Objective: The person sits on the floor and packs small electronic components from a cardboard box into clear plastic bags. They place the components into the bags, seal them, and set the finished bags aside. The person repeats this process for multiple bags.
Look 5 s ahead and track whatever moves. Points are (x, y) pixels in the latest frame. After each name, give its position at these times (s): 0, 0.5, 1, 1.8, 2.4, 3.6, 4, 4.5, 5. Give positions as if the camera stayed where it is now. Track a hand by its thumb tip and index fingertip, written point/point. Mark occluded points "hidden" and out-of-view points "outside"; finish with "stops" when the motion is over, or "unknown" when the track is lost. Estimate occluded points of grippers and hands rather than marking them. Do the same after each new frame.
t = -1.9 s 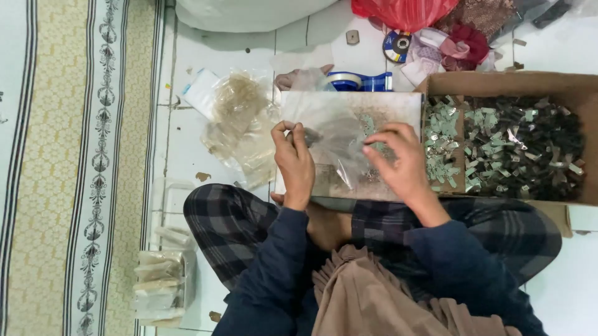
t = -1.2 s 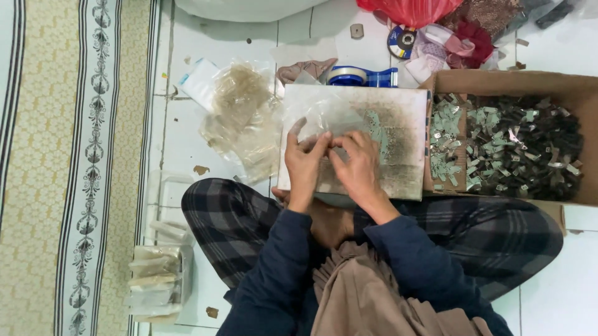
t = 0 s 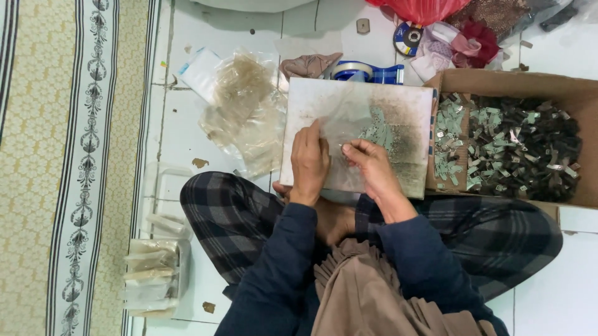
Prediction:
clear plastic bag: (341, 131) (331, 141) (319, 137) (302, 119) (330, 166) (350, 144) (365, 138) (356, 127) (348, 129)
left hand: (318, 136)/(322, 119) (300, 139)/(303, 131) (292, 131)/(297, 132) (266, 117)/(274, 116) (337, 175)/(320, 135) (335, 137)/(339, 128) (340, 123)/(338, 120) (332, 116)/(335, 111) (321, 118)/(336, 123)
right hand: (341, 147)/(341, 147) (363, 141)/(362, 140) (398, 101)/(402, 104) (359, 168)/(359, 139) (332, 147)/(332, 150) (384, 140)/(387, 129) (413, 123)/(415, 108) (388, 118)/(385, 111) (368, 142)/(370, 136)

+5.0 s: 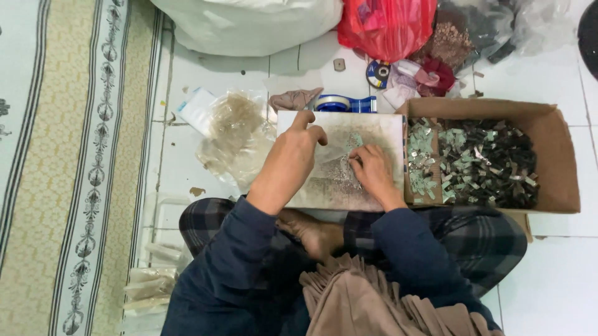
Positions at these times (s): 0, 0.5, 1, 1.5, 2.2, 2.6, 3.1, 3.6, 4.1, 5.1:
clear plastic bag: (329, 149) (337, 137) (323, 153) (341, 159) (336, 147) (331, 152) (347, 153) (323, 148) (327, 146) (318, 156)
bunch of small metal components: (356, 152) (352, 125) (359, 160) (361, 156) (357, 157) (352, 167) (356, 137) (362, 141) (354, 148) (350, 150)
left hand: (306, 141)/(319, 145) (313, 133)/(326, 123) (290, 154)/(305, 131) (314, 163)/(326, 143) (310, 150)/(318, 126) (312, 154)/(321, 132) (332, 155)/(339, 134) (297, 150)/(304, 122) (305, 151)/(312, 124) (295, 156)/(300, 131)
right hand: (351, 162)/(352, 156) (363, 126)/(368, 117) (366, 162)/(369, 155) (369, 155)/(375, 147) (365, 133)/(368, 129) (346, 178)/(351, 176) (350, 144)/(358, 137) (357, 142)/(364, 136) (349, 151)/(351, 146) (340, 157)/(347, 150)

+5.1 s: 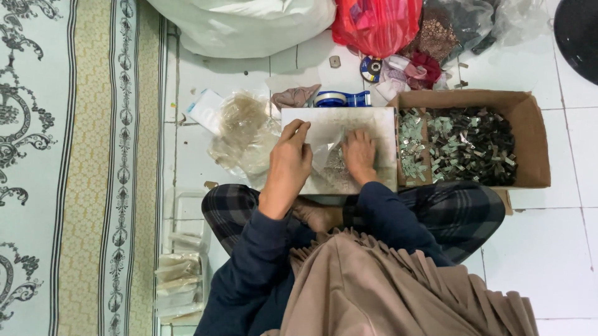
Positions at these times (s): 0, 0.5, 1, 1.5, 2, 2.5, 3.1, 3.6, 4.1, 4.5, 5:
clear plastic bag: (324, 145) (335, 140) (337, 134) (328, 140) (325, 140) (332, 133) (324, 140) (334, 130) (324, 123) (324, 98) (323, 157)
bunch of small metal components: (349, 138) (360, 124) (359, 120) (345, 155) (344, 145) (344, 122) (359, 145) (355, 118) (339, 121) (330, 123) (320, 125)
left hand: (305, 146)/(308, 124) (314, 146)/(317, 124) (317, 141)/(320, 117) (313, 146)/(315, 124) (309, 144)/(313, 122) (315, 138)/(316, 115) (308, 143)/(310, 122) (314, 138)/(314, 114) (307, 129)/(305, 103) (312, 106)/(306, 77) (305, 137)/(313, 127)
right hand: (341, 145)/(347, 138) (362, 124)/(364, 121) (355, 125)/(358, 119) (340, 156)/(344, 149) (340, 148)/(343, 143) (342, 119)/(347, 114) (356, 149)/(360, 145) (363, 114)/(369, 107) (354, 129)/(348, 109) (322, 106)/(316, 93) (336, 174)/(327, 167)

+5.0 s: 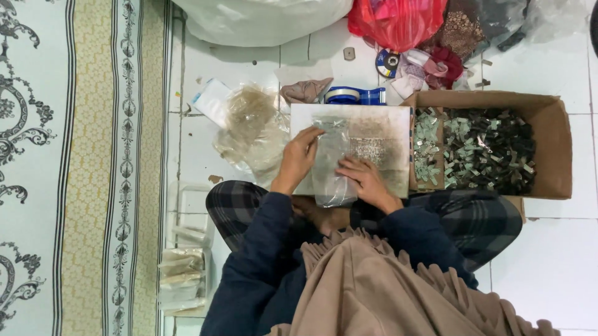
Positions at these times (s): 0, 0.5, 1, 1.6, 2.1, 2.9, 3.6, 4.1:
clear plastic bag: (333, 161) (333, 156) (330, 145) (329, 147) (330, 147) (330, 142) stops
left hand: (314, 139)/(324, 129) (339, 154)/(340, 146) (322, 157)/(312, 141) (316, 161)/(315, 141) (323, 176)/(328, 151) (322, 154)/(323, 150) (323, 164)/(324, 152) (319, 154)/(319, 151)
right hand: (345, 177)/(335, 170) (349, 175)/(338, 169) (342, 153)/(347, 143) (338, 155)/(336, 142) (344, 160)/(338, 146) (341, 157)/(342, 152) (337, 158)/(341, 148) (344, 155)/(343, 150)

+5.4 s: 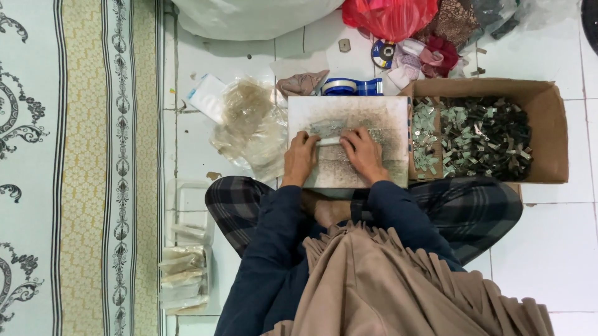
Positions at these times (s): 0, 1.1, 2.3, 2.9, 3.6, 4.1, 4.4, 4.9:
strip of clear tape: hidden hidden hidden (380, 91) (383, 91) (383, 86) (343, 127) (334, 135)
right hand: (339, 141)/(342, 136) (378, 94)/(379, 90) (381, 84)/(377, 78) (387, 90)/(386, 83) (391, 90)/(392, 84) (381, 91)/(386, 81) (341, 132)/(345, 119) (334, 138)/(339, 123)

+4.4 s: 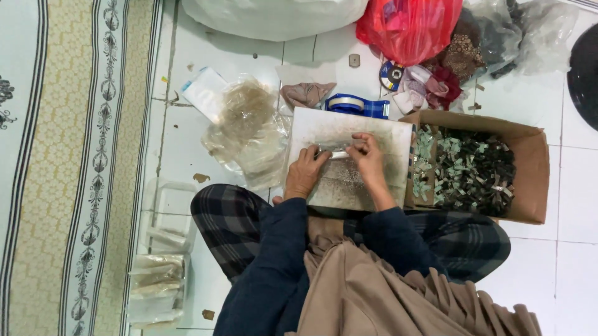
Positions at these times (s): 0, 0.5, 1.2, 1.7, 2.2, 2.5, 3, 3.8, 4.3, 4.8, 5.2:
clear plastic bag: (334, 150) (332, 149) (334, 154) (300, 167) (192, 221) (179, 232) (170, 242) (165, 238) stops
pinkish-brown and white cloth: (306, 94) (306, 94) (306, 94) (306, 94) (306, 94) (306, 94) (306, 94) (306, 94) (302, 98) (303, 100) (314, 171)
left hand: (322, 157)/(327, 156) (321, 158)/(326, 157) (324, 164)/(326, 161) (292, 179)/(293, 171) (204, 227)/(196, 217) (189, 250)/(174, 242) (202, 253)/(189, 243) (253, 194)/(255, 179) (319, 196)/(322, 188) (303, 183)/(312, 174) (295, 169)/(322, 162)
right hand: (348, 148)/(353, 136) (338, 152)/(345, 138) (335, 154)/(353, 138) (307, 161)/(315, 152) (188, 224)/(175, 202) (179, 227)/(164, 212) (184, 237)/(162, 231) (263, 151)/(258, 141) (270, 108)/(281, 104) (325, 92)/(309, 97) (344, 191)/(342, 168)

